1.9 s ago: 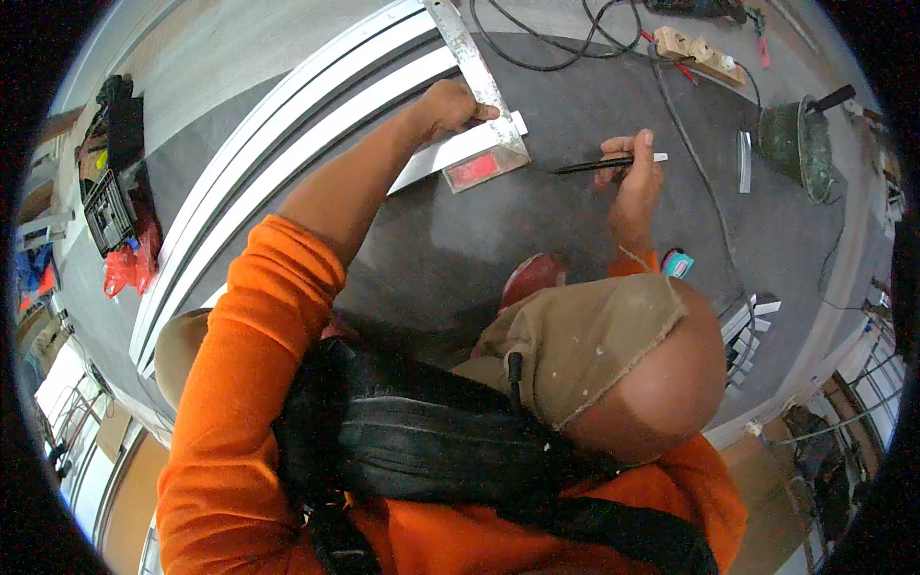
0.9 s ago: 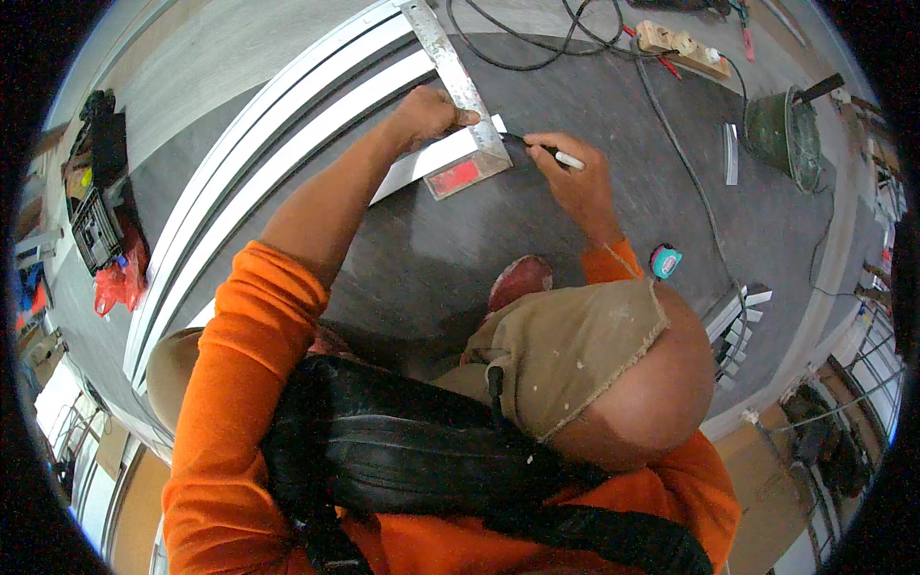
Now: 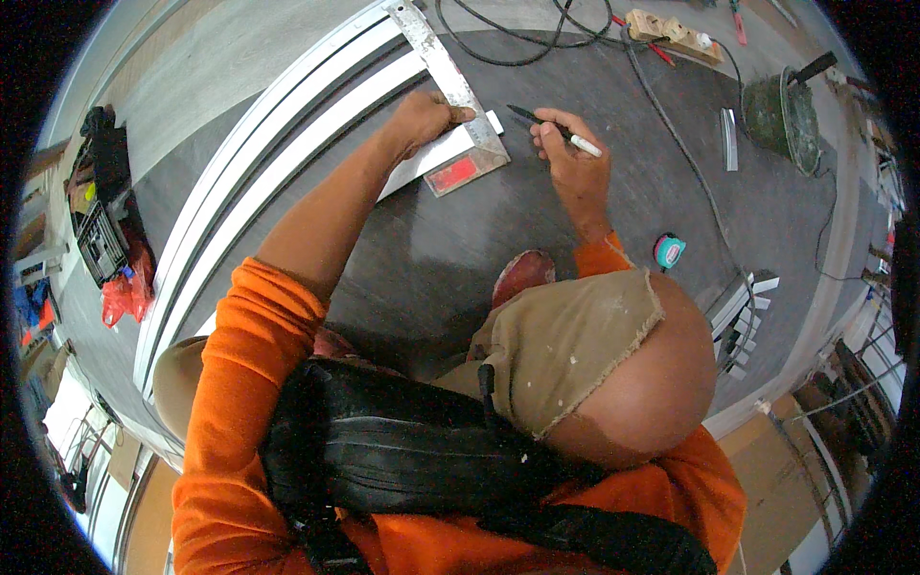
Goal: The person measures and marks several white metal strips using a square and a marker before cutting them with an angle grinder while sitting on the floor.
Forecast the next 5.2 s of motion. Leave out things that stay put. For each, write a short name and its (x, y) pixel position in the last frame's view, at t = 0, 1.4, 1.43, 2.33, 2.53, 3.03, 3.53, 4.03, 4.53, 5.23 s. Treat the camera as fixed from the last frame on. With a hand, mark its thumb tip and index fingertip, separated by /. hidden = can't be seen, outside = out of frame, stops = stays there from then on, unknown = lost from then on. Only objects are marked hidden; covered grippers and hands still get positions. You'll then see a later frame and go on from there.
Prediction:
metal try square with red label: (460, 95) (458, 94) (457, 95) (457, 96) (459, 98) (452, 103) (447, 112) (456, 107) (456, 101) (456, 99)
black marker with white cap: (556, 131) (530, 143) (531, 146) (559, 143) (569, 145) (506, 204) (511, 211) (505, 203) (502, 202) (532, 190)
long white metal strip: (404, 174) (398, 175) (397, 176) (399, 175) (402, 176) (381, 191) (377, 200) (385, 195) (395, 184) (395, 183)
left hand: (472, 117)/(463, 118) (469, 113)/(459, 119) (471, 112)/(459, 119) (470, 116)/(455, 121) (471, 120)/(462, 121) (449, 151)/(444, 124) (440, 159)/(435, 115) (462, 135)/(455, 134) (468, 122)/(447, 132) (470, 122)/(454, 126)
right hand: (547, 126)/(541, 117) (521, 140)/(515, 128) (524, 142)/(517, 130) (549, 144)/(541, 133) (556, 138)/(549, 132) (490, 164)/(481, 170) (493, 175)/(481, 177) (489, 169)/(479, 171) (490, 164)/(478, 168) (536, 154)/(517, 170)

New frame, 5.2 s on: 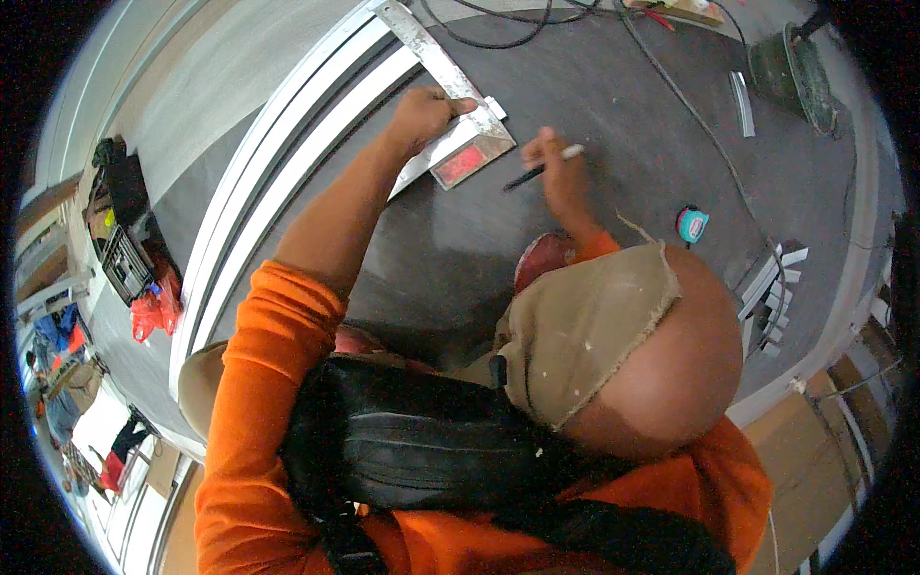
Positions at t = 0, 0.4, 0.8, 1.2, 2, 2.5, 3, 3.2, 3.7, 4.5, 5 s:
metal try square with red label: (457, 85) (457, 84) (459, 85) (460, 84) (453, 90) (449, 105) (457, 106) (454, 101) (450, 96) (450, 85) (453, 82)
black marker with white cap: (543, 168) (524, 112) (540, 128) (550, 122) (516, 180) (527, 190) (527, 193) (524, 190) (519, 180) (513, 170) (516, 170)
long white metal strip: (407, 174) (410, 172) (411, 173) (411, 173) (383, 190) (385, 202) (391, 193) (388, 191) (377, 199) (394, 181) (400, 177)
left hand: (474, 107)/(459, 112) (477, 103)/(460, 109) (477, 102)/(459, 113) (476, 106)/(462, 107) (453, 140)/(445, 119) (447, 162)/(435, 121) (443, 156)/(433, 125) (439, 148)/(431, 115) (445, 150)/(441, 116) (470, 102)/(458, 113) (472, 103)/(462, 112)
right hand: (543, 131)/(527, 149) (514, 114)/(512, 101) (525, 127)/(520, 116) (535, 120)/(533, 111) (497, 146)/(487, 151) (501, 164)/(493, 163) (502, 164)/(492, 166) (503, 163)/(492, 165) (499, 152)/(486, 155) (496, 138)/(483, 144) (497, 139)/(483, 144)

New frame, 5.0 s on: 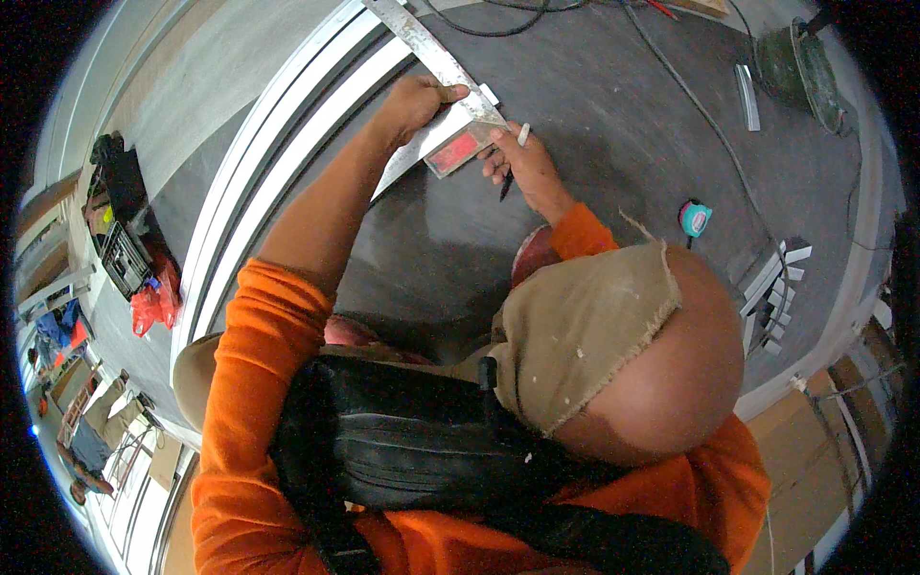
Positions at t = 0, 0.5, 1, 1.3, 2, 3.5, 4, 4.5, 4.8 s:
black marker with white cap: (513, 161) (572, 113) (524, 103) (537, 102) (531, 153) (513, 162) (549, 100) (525, 101) (534, 103)
right hand: (494, 129)/(480, 134) (553, 95)/(545, 106) (512, 103)/(507, 92) (521, 104)/(516, 95) (513, 127)/(508, 128) (496, 127)/(486, 136) (534, 88)/(529, 90) (509, 103)/(504, 93) (518, 103)/(513, 94)

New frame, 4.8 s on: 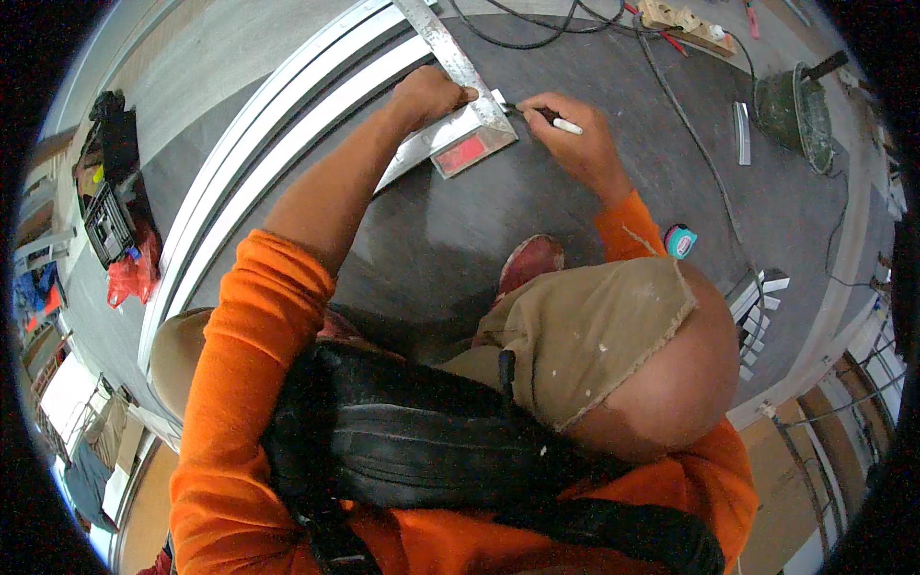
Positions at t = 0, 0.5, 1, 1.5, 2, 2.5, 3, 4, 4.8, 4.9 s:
metal try square with red label: (464, 76) (464, 77) (479, 76) (643, 77) (581, 63) (452, 83) (446, 80) (455, 82) (464, 81) (463, 82)
black marker with white cap: (546, 116) (553, 128) (547, 156) (649, 177) (599, 159) (508, 183) (496, 178) (502, 177) (512, 114) (515, 120)
long white metal strip: (400, 164) (398, 165) (379, 176) (342, 225) (349, 246) stops
long white metal strip: (286, 149) (286, 149) (286, 149) (286, 149) (286, 149) (353, 190) (390, 161) (395, 159) (410, 152) (409, 153)
left hand: (475, 94)/(453, 96) (476, 94)/(457, 103) (448, 144)/(439, 118) (459, 166)/(464, 145) (370, 176)/(366, 140) (419, 150)/(419, 124) (466, 99)/(460, 99) (471, 97)/(469, 98) stops
right hand: (532, 114)/(527, 105) (540, 120)/(535, 119) (528, 129)/(527, 126) (647, 137)/(638, 136) (592, 120)/(581, 120) (489, 146)/(486, 145) (477, 143)/(471, 149) (481, 143)/(474, 147) (499, 112)/(498, 100) (502, 119)/(500, 107)

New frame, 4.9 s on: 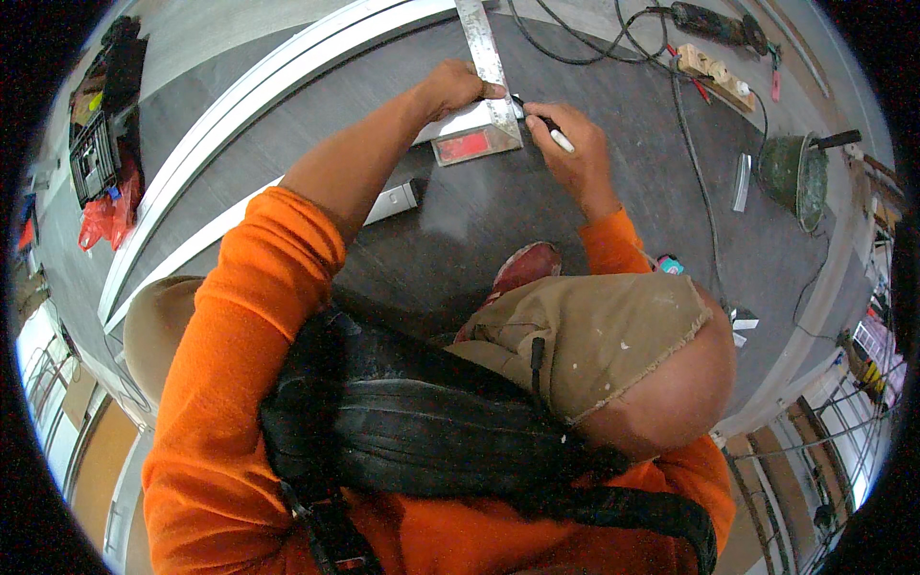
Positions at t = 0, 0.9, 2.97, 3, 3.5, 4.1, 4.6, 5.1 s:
black marker with white cap: (546, 125) (526, 178) (579, 153) (584, 146) (546, 119) (560, 144) (521, 178) (536, 178)
long white metal strip: (421, 137) (381, 137) (415, 136) (414, 137) (416, 136) (417, 135) (386, 150) (381, 152)
left hand: (505, 93)/(494, 90) (446, 135)/(453, 96) (497, 89)/(478, 92) (495, 89)/(477, 92) (492, 90)/(478, 89) (494, 89)/(476, 92) (447, 135)/(454, 97) (453, 136)/(452, 93)
right hand: (534, 122)/(533, 110) (509, 143)/(501, 141) (578, 122)/(555, 139) (578, 117)/(557, 130) (537, 114)/(532, 103) (553, 132)/(544, 132) (506, 143)/(498, 141) (524, 146)/(516, 141)

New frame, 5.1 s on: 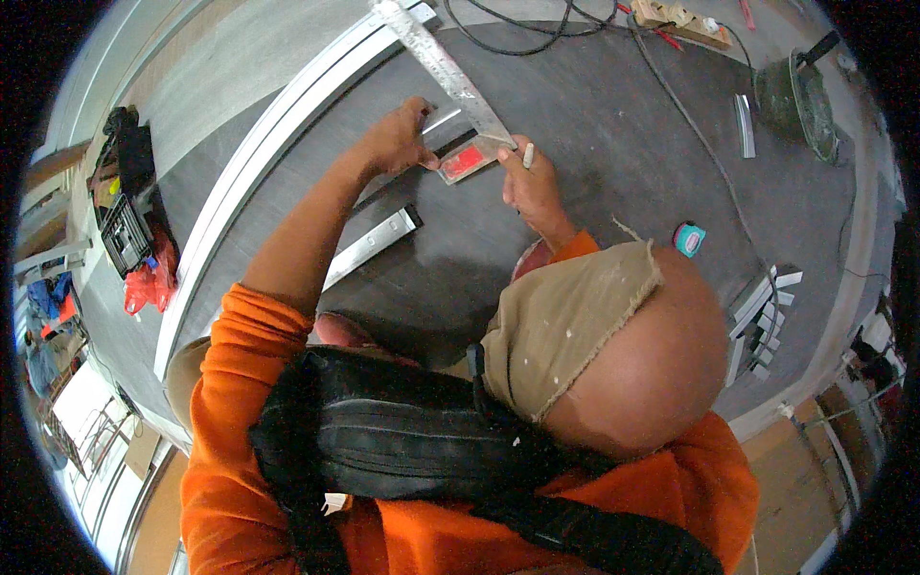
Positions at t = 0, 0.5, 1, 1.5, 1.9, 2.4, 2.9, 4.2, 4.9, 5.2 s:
metal try square with red label: (460, 91) (441, 96) (442, 88) (445, 86) (452, 85) (451, 87) (446, 89) (449, 97) (441, 101) (440, 88)
black marker with white cap: (525, 175) (499, 186) (498, 177) (514, 171) (537, 115) (514, 110) (514, 110) (507, 173) (514, 188) (504, 175)
long white metal strip: (372, 185) (375, 182) (395, 168) (401, 166) (404, 165) (397, 166) (389, 168) (369, 183) (384, 181) (380, 170)
left hand: (437, 155)/(427, 115) (440, 113)/(436, 117) (455, 102)/(439, 107) (456, 101)/(446, 102) (460, 100)/(452, 99) (462, 97)/(453, 99) (457, 101)/(453, 99) (439, 142)/(431, 122) (435, 140)/(431, 104) (444, 103)/(442, 106)
right hand: (504, 147)/(497, 144) (478, 157)/(472, 157) (478, 144)/(474, 151) (504, 135)/(495, 149) (523, 103)/(517, 107) (498, 109)/(496, 101) (496, 109)/(496, 102) (481, 149)/(477, 151) (486, 160)/(483, 165) (478, 146)/(474, 154)

